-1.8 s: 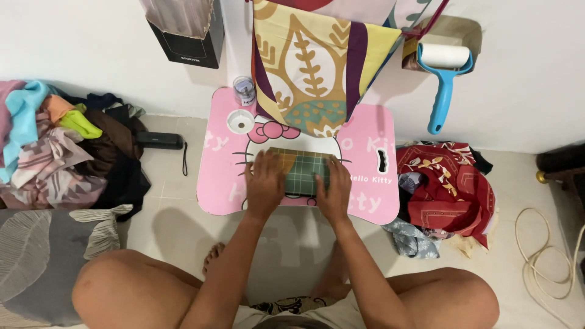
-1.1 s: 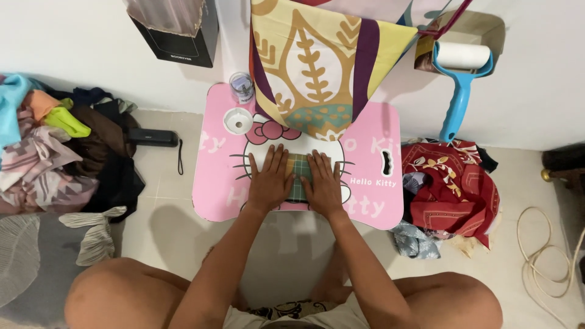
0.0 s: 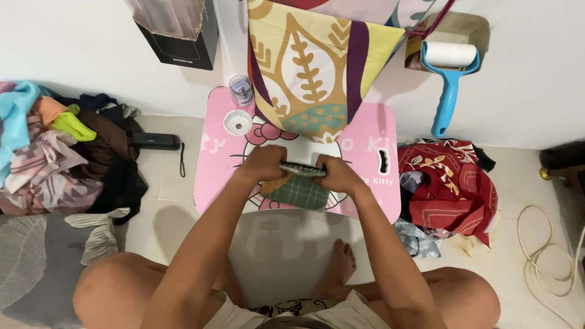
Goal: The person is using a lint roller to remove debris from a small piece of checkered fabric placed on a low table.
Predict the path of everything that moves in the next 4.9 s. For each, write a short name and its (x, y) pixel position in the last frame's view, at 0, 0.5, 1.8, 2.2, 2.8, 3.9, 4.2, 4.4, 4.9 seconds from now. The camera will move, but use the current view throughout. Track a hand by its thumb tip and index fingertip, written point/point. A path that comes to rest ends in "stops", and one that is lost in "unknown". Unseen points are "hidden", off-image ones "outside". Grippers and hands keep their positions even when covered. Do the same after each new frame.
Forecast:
folded checkered fabric: (296, 186) (299, 171) (275, 172) (266, 184) (271, 175) (270, 167) (269, 170) (266, 171) (261, 176)
blue lint roller: (451, 78) (451, 78) (451, 78) (438, 99) (325, 181) (256, 207) (247, 187) (237, 175) (243, 168)
left hand: (284, 174)/(282, 163) (270, 191)/(276, 178) (292, 212)/(300, 190) (284, 232)/(294, 212) (290, 226)/(298, 212) (287, 224)/(294, 207) (288, 226)/(292, 214) (289, 226)/(294, 210) (287, 214)/(282, 199)
right hand: (316, 182)/(321, 173) (312, 201)/(311, 185) (398, 183)/(408, 171) (418, 129)/(446, 113) (338, 192)/(340, 171) (285, 214)/(280, 196) (274, 192)/(268, 177) (263, 179)/(258, 166) (271, 174)/(265, 156)

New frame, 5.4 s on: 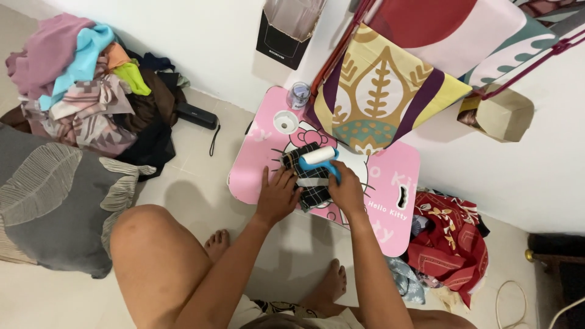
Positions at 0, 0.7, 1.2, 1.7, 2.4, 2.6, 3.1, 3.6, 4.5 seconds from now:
blue lint roller: (324, 164) (342, 199) (326, 211) (314, 196) (354, 197) (321, 194) (299, 161) (317, 193) (324, 176)
left hand: (303, 188)/(296, 176) (295, 182)/(296, 177) (293, 178)/(294, 175) (289, 176)/(295, 179) (316, 223)/(319, 207) (314, 226)/(318, 210) (309, 223)/(316, 210) (309, 222)/(315, 209) (314, 211)/(312, 198)
right hand: (331, 177)/(330, 163) (350, 217)/(350, 200) (333, 228)/(331, 211) (323, 213)/(321, 197) (360, 217)/(362, 200) (330, 211)/(328, 194) (308, 174)/(306, 160) (325, 209)/(322, 193) (331, 191)/(331, 176)

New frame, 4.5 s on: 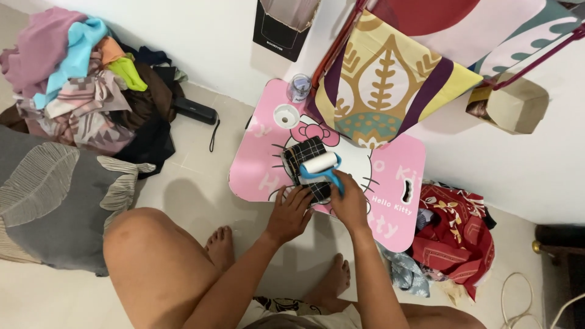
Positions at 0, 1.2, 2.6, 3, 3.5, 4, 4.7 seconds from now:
folded checkered fabric: (309, 169) (310, 168) (311, 174) (316, 178) (320, 178) (310, 178) (314, 175)
blue lint roller: (324, 172) (324, 199) (347, 206) (394, 215) (382, 187) (315, 163) (312, 194)
left hand: (314, 209)/(312, 195) (283, 157)/(280, 152) (303, 185)/(300, 170) (302, 185)/(292, 161) (344, 221)/(343, 192) (339, 225)/(337, 194) (336, 227)/(336, 208)
right hand: (331, 188)/(332, 172) (332, 214)/(330, 199) (353, 223)/(354, 207) (395, 233)/(402, 220) (388, 205)/(393, 190) (329, 173)/(322, 160) (327, 209)/(319, 194)

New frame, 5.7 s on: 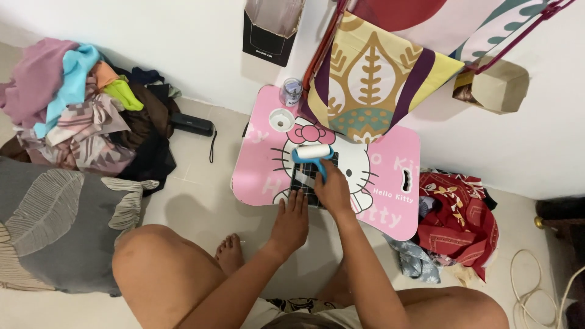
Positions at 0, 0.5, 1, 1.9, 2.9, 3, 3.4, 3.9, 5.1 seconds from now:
blue lint roller: (316, 160) (319, 190) (312, 152) (335, 161) (339, 156) (353, 165) (333, 180) (335, 201) (343, 212)
left hand: (305, 226)/(305, 198) (306, 229)/(304, 198) (306, 229)/(304, 199) (309, 230)/(303, 199) (325, 230)/(314, 200) (327, 226)/(319, 197) (279, 172)/(298, 157) (285, 170)/(302, 157) (313, 167)/(321, 153)
right hand: (320, 174)/(321, 160) (321, 207)/(324, 192) (314, 165)/(317, 152) (335, 175)/(340, 162) (340, 172)/(347, 159) (353, 183)/(360, 169) (333, 197)/(338, 182) (339, 220)/(341, 204) (346, 232)/(350, 214)

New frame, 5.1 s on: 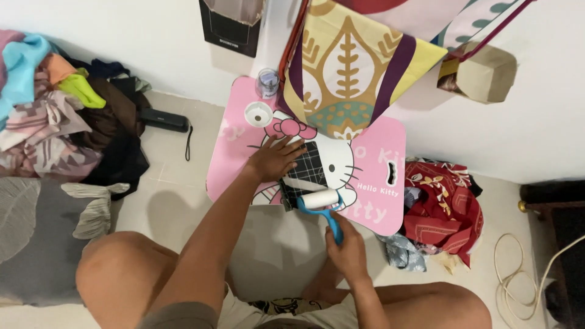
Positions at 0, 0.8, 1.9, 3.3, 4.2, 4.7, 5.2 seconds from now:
blue lint roller: (325, 211) (313, 192) (304, 190) (316, 171) (295, 185) (318, 207) (299, 187)
left hand: (295, 164)/(303, 148) (295, 166)/(304, 148) (299, 232)/(305, 206) (305, 241)/(311, 206) (280, 159)/(280, 143) (275, 159)/(268, 139) (290, 226)/(300, 206)
right hand: (329, 232)/(333, 213) (316, 212)/(321, 195) (311, 207)/(312, 190) (320, 189)/(322, 173) (299, 201)/(300, 185) (323, 228)/(327, 209) (304, 205)/(304, 189)

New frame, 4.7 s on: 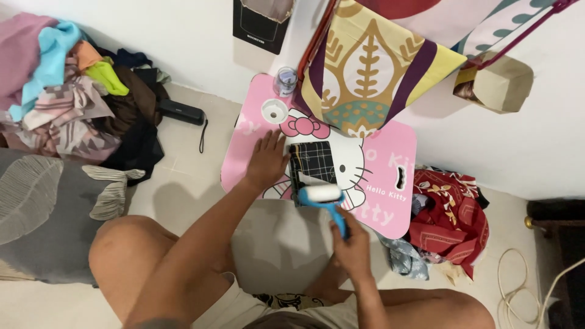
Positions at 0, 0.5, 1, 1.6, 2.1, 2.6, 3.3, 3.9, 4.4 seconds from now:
blue lint roller: (328, 205) (310, 184) (302, 154) (304, 161) (298, 148) (312, 178) (300, 153) (313, 172) (314, 208)
left hand: (288, 155)/(282, 136) (298, 222)/(309, 203) (295, 225)/(309, 204) (296, 227)/(310, 206) (295, 228)/(310, 206) (295, 226)/(309, 206) (297, 228)/(311, 206) (292, 148)/(298, 142) (289, 159)/(286, 150)
right hand: (332, 225)/(336, 207) (314, 201)/(315, 186) (306, 169)/(307, 156) (310, 174)/(309, 164) (303, 161)/(304, 151) (318, 195)/(319, 182) (304, 168)/(306, 155) (315, 190)/(318, 174) (318, 230)/(322, 210)

